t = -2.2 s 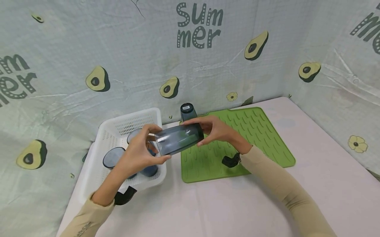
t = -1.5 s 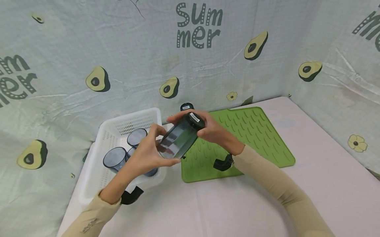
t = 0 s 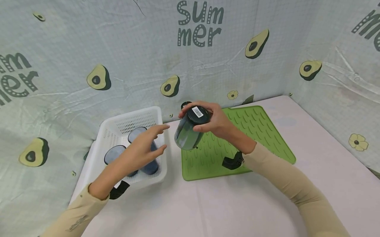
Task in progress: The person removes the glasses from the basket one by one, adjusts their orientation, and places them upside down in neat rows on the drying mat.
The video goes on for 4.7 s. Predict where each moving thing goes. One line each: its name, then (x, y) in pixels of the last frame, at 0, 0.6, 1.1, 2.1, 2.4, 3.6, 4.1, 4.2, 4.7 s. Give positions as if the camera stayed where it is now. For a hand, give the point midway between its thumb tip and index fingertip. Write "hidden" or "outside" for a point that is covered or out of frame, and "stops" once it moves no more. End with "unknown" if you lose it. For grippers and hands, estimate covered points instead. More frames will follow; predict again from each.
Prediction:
blue translucent glass: (192, 127) (200, 125) (209, 123) (211, 122) stops
left hand: (166, 137) (151, 137) (137, 131) (142, 133) (142, 132) (133, 127) (130, 128) (131, 129) (136, 127)
right hand: (186, 119) (193, 119) (201, 117) (202, 117) (202, 116) (202, 115) (200, 115) (199, 116) (201, 112)

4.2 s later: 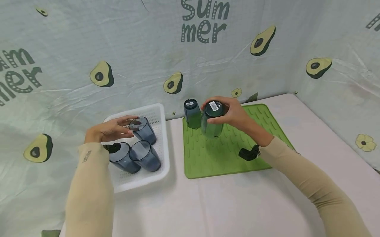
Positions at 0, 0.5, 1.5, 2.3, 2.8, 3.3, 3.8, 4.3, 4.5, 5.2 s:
blue translucent glass: (213, 119) (214, 117) (214, 116) (214, 111) stops
blue translucent glass: (143, 131) (143, 131) (140, 131) (141, 130) (140, 129) (143, 129) (141, 130) (145, 129) (145, 128) (144, 118)
left hand: (134, 126) (139, 125) (140, 126) (141, 125) (141, 125) (141, 125) (141, 125) (146, 123) (146, 122) (149, 111)
right hand: (202, 114) (205, 110) (205, 109) (205, 103) stops

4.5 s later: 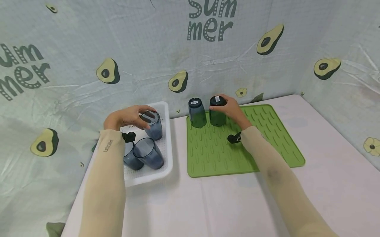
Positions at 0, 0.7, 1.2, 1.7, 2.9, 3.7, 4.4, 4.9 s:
blue translucent glass: (152, 125) (154, 114) (151, 102) (148, 99) (168, 107) (178, 109) stops
left hand: (151, 120) (153, 108) (151, 95) (146, 91) (168, 108) (172, 113) (171, 114) (168, 114)
right hand: (210, 101) (210, 102) (211, 101) (211, 101) (211, 101) (210, 101) (205, 100) (204, 96)

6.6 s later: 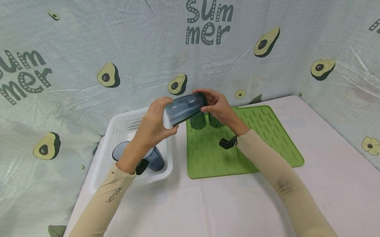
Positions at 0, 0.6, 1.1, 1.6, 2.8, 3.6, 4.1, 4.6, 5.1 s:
blue translucent glass: (185, 109) (185, 107) (185, 100) (187, 104) (208, 110) (221, 110) (225, 112) (227, 111) (234, 109)
left hand: (171, 114) (174, 111) (177, 107) (176, 110) (129, 138) (126, 151) stops
right hand: (196, 100) (194, 98) (193, 88) (185, 95) (204, 103) (217, 101) (219, 103) (223, 103) (229, 100)

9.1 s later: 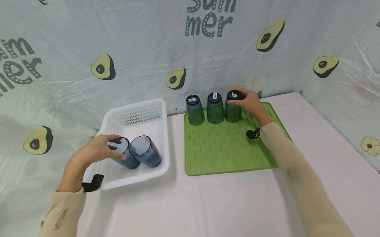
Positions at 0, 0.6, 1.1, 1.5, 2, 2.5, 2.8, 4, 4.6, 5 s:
blue translucent glass: (125, 153) (125, 153) (120, 149) (117, 147) (113, 142) (113, 139) (113, 135) (117, 126) (128, 123) (138, 123)
left hand: (122, 147) (122, 148) (118, 145) (115, 145) (111, 140) (110, 138) (109, 134) (111, 126) (122, 124) (132, 122)
right hand: (226, 96) (227, 97) (227, 97) (227, 97) (227, 97) (228, 96) (227, 96) (213, 94) (200, 104) (193, 111)

